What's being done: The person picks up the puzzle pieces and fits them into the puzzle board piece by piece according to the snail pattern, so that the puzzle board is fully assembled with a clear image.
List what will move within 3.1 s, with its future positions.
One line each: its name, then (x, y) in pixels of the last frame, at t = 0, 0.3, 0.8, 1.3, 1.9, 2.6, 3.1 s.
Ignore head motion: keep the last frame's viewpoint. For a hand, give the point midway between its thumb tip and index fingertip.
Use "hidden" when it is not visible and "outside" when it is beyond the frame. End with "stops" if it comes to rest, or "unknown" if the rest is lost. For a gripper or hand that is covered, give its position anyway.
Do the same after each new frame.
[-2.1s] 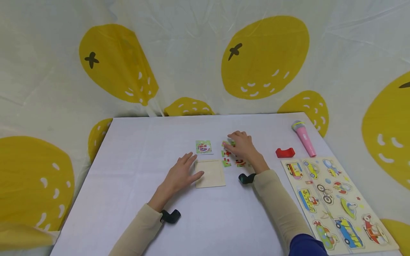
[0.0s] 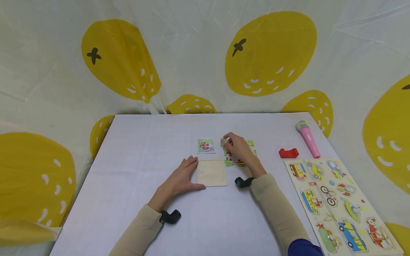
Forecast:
green corner puzzle piece: (224, 142) (221, 145) (213, 152) (205, 160) (203, 164) stops
right hand: (228, 141) (225, 144) (218, 150) (211, 159) (209, 163) stops

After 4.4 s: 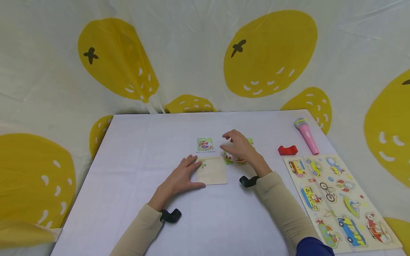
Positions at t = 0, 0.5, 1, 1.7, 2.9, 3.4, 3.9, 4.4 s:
green edge puzzle piece: hidden (237, 140) (237, 140) (237, 141) (233, 141) (226, 147) (217, 152) (210, 160)
right hand: (226, 142) (236, 136) (242, 137) (243, 141) (240, 139) (233, 145) (224, 152) (217, 158)

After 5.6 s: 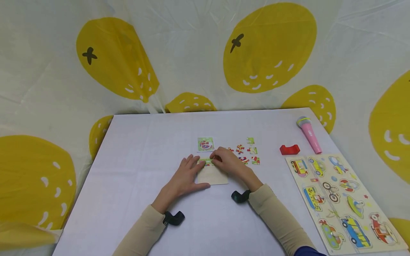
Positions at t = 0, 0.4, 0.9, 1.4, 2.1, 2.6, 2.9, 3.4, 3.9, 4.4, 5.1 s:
light green corner puzzle piece: (250, 140) (250, 140) (250, 140) (250, 140) (250, 140) (250, 140) (250, 140) (251, 140) (251, 139) (246, 140) (229, 150)
right hand: (216, 161) (215, 163) (215, 162) (221, 150) (241, 134) (250, 134) (252, 139) (253, 140) (253, 138) (251, 138) (235, 149)

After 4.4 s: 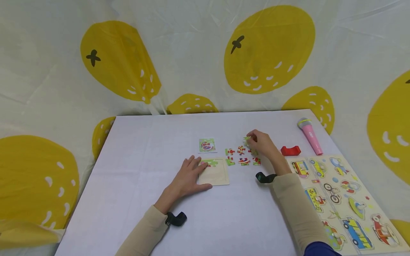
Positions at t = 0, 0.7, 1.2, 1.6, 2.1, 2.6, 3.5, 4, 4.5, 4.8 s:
light green corner puzzle piece: (247, 140) (229, 150) (221, 158) (219, 161) stops
right hand: (252, 139) (236, 149) (227, 157) (224, 160) (223, 164) (222, 164) (225, 158) (232, 150) stops

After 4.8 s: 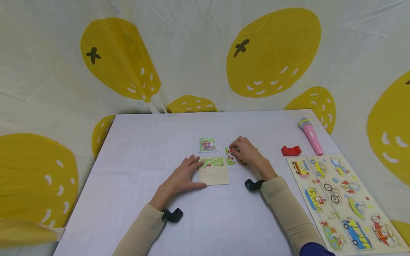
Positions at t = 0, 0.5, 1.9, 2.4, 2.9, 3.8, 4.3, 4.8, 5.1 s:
green and red edge puzzle piece: (229, 151) (230, 151) (210, 165) (205, 170) stops
right hand: (235, 151) (235, 150) (216, 163) (211, 169) (211, 170) (209, 172) (211, 168) (221, 156) (228, 150)

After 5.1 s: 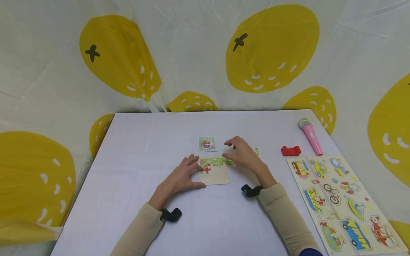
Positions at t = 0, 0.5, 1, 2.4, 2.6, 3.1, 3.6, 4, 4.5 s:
red patterned center puzzle piece: (242, 149) (242, 149) (242, 148) (238, 148) (235, 148) (225, 154) (215, 165) (213, 168) (212, 169)
right hand: (228, 150) (239, 146) (244, 148) (242, 144) (239, 145) (229, 151) (219, 161) (216, 165) (215, 168)

